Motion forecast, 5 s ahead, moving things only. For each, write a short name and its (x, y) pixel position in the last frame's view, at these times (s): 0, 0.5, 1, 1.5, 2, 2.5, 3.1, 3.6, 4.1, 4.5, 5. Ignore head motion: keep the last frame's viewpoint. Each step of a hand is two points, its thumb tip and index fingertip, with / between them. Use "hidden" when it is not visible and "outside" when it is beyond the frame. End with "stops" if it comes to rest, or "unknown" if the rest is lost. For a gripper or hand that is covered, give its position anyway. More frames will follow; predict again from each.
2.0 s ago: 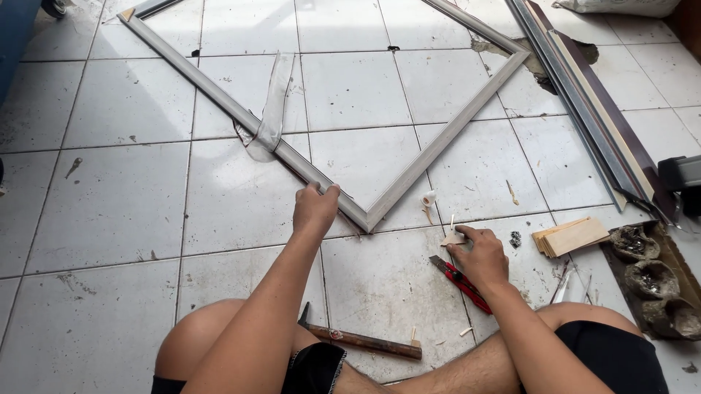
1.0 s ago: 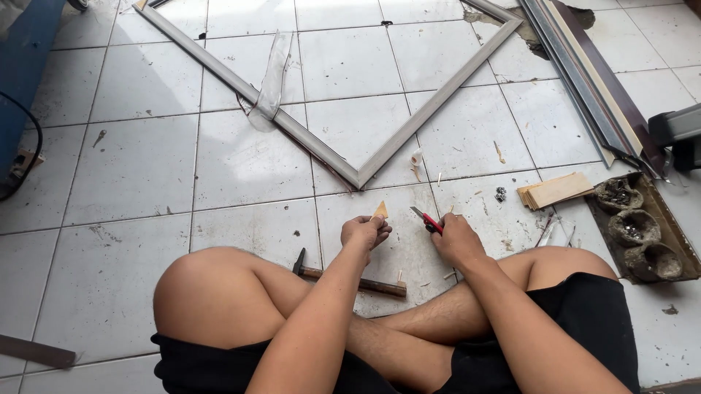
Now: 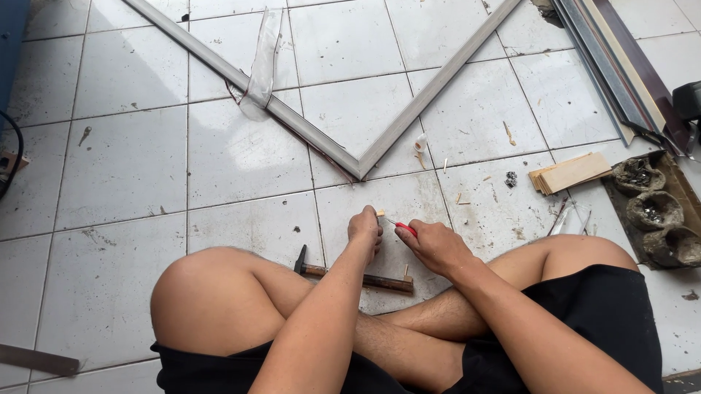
red utility knife: (405, 228) (404, 227) (405, 228) (399, 221) (434, 204) (432, 199) (417, 204) (406, 224) stops
small wooden triangle: (380, 213) (379, 211) (380, 213) (380, 215) (405, 209) (395, 201) (398, 211) (380, 204) stops
left hand: (374, 215)/(378, 221) (374, 214)/(377, 220) (375, 213)/(377, 221) (378, 214)/(378, 220) (404, 207)/(388, 216) (399, 205)/(384, 197) (395, 202)/(397, 211) (375, 203)/(381, 210) stops
right hand: (399, 227)/(413, 240) (399, 225)/(412, 239) (397, 225)/(411, 244) (393, 217)/(412, 237) (412, 204)/(415, 205) (415, 196)/(414, 213) (399, 205)/(403, 215) (400, 217)/(412, 233) stops

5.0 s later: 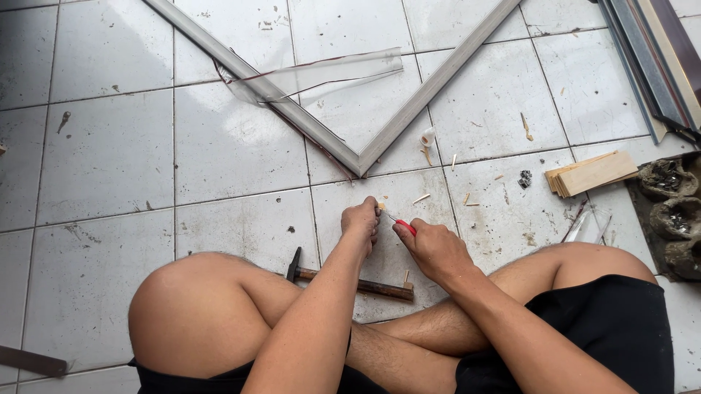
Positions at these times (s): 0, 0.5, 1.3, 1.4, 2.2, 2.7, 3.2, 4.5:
red utility knife: (404, 227) (404, 226) (402, 226) (401, 222) (444, 214) (438, 207) stops
small wooden triangle: (381, 206) (381, 206) (382, 206) (380, 204) (391, 205) (372, 177) (356, 156) (346, 150)
small white glue bottle: (427, 137) (427, 137) (427, 137) (427, 137) (427, 137) (427, 137) (427, 137) (377, 173)
left hand: (376, 205)/(381, 213) (375, 205)/(380, 213) (378, 206)/(381, 212) (379, 205)/(382, 212) (388, 203)/(390, 213) (330, 163)/(328, 170) (342, 155)/(347, 151) (346, 154)/(344, 145)
right hand: (399, 224)/(415, 241) (398, 225)/(414, 242) (397, 219)/(410, 242) (394, 216)/(408, 238) (440, 217)/(455, 204) (383, 172)/(383, 168) (371, 151)/(369, 149) (369, 172)/(379, 175)

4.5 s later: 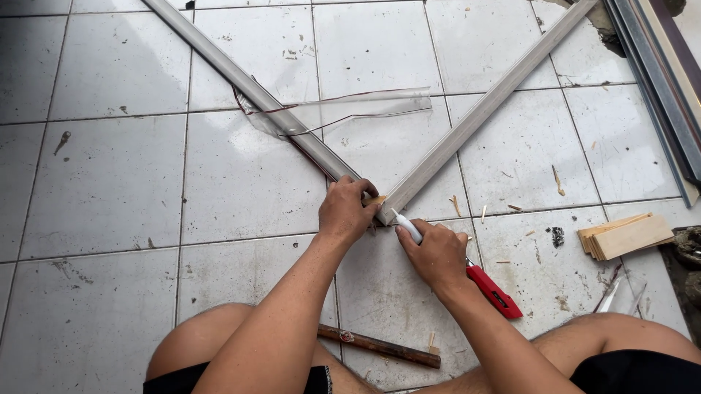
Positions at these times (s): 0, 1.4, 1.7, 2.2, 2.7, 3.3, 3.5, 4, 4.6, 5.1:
small wooden triangle: (377, 201) (366, 191) (364, 189) (364, 190) (367, 196) (386, 200) (389, 206) (389, 209) stops
small white glue bottle: (407, 227) (404, 228) (396, 225) (396, 223) (467, 199) (487, 195) stops
left hand: (377, 206)/(375, 196) (366, 198)/(361, 188) (363, 196)/(358, 186) (364, 196)/(360, 187) (369, 202)/(363, 191) (377, 196)/(380, 188) (379, 201)/(383, 192) (376, 193)/(375, 181) (371, 205)/(373, 200) (373, 206)/(374, 204)
right hand: (401, 227)/(409, 228) (397, 226)/(407, 231) (391, 224)/(399, 227) (391, 221)/(400, 226) (460, 201)/(465, 190) (480, 207)/(502, 200) (391, 221)/(413, 197) (387, 218)/(403, 202) (386, 217)/(402, 200) (391, 222)/(394, 214)

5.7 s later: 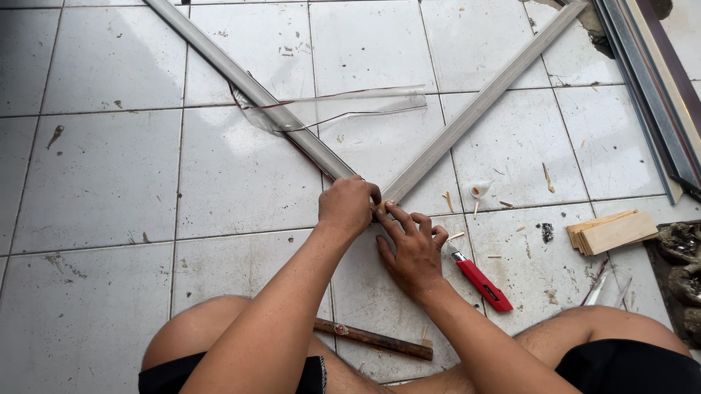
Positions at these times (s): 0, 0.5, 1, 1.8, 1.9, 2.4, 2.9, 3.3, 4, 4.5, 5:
silver picture frame: (485, 98) (485, 98) (485, 98) (485, 98) (485, 98) (485, 98) (485, 98) (485, 98) (490, 92) (511, 62) (509, 47)
small wooden triangle: (382, 207) (381, 206) (379, 205) (386, 207) (384, 206) (385, 208) (381, 206) (381, 206) (385, 196) (392, 177) (358, 163)
left hand: (367, 204)/(375, 206) (360, 219)/(369, 207) (363, 214)/(357, 221) (361, 216)/(364, 217) (360, 218)/(363, 221) (361, 221)/(362, 226) (355, 173)/(347, 162) (323, 161)/(310, 173) (329, 143)/(323, 159) (357, 132)/(342, 120) (321, 108)/(319, 91)
right hand: (381, 235)/(378, 211) (382, 236)/(390, 206) (381, 235)/(384, 208) (381, 235)/(387, 205) (382, 233)/(392, 201) (381, 234)/(395, 201) (402, 224)/(416, 195) (435, 179)/(444, 179) (431, 156)/(423, 166) (478, 82)/(478, 92) (503, 45)/(509, 38)

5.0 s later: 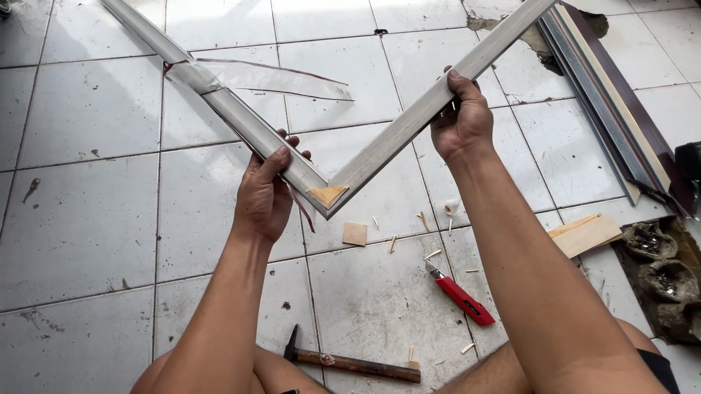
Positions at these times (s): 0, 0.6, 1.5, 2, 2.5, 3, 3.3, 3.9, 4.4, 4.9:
silver picture frame: (460, 77) (427, 96) (388, 128) (379, 144) (367, 146) (278, 128) (187, 124) (181, 129) (179, 130) (188, 134)
small wooden triangle: (326, 195) (170, 162) (144, 162) (169, 166) (156, 164) outside outside outside (4, 29) (18, 40)
left hand: (285, 149)/(282, 133) (162, 100)/(183, 86) (334, 187)/(328, 139) (347, 144)/(331, 132) (338, 140)/(318, 131) (216, 108)/(220, 102) (201, 137)/(205, 123) (192, 138)/(200, 138) (197, 144)/(204, 144) (260, 175)/(259, 170)
right hand: (450, 78)/(454, 72) (353, 108)/(380, 97) (324, 138)/(325, 155) (552, 79)/(584, 73) (526, 93)/(539, 89) (490, 106)/(505, 106) (409, 150)/(428, 153) (366, 183)/(385, 189) (359, 186)/(377, 194) (372, 217)/(372, 210)

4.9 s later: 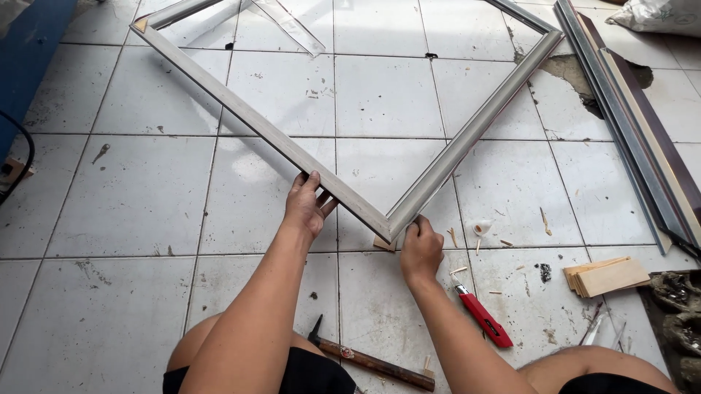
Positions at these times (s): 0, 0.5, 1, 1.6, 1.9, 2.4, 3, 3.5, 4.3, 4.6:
silver picture frame: (259, 125) (262, 139) stops
red utility knife: (482, 316) (464, 290) (469, 307) (469, 278) (448, 273) (432, 267) (434, 268) (434, 268) (445, 309) (465, 299)
small wooden triangle: (140, 25) (158, 50) (168, 52) stops
small wooden square: (383, 243) (383, 243) (422, 280) (423, 266) (420, 263) (412, 258) (416, 259) (416, 258) (423, 266) (426, 260)
left hand: (316, 170)/(313, 167) (329, 191)/(312, 195) (409, 298)/(421, 288) (424, 280)/(425, 276) (415, 271)/(420, 272) (417, 267)/(413, 270) (421, 271)/(416, 272) (422, 273)/(415, 273) (426, 275)/(418, 274) (426, 273)/(421, 271)
right hand: (413, 226)/(412, 219) (451, 307)/(460, 273) (482, 300)/(463, 303) (474, 278)/(462, 285) (456, 275)/(454, 286) (440, 272)/(443, 281) (440, 271)/(445, 283) (439, 274)/(445, 285) (452, 320)/(459, 331) (475, 307)/(467, 323)

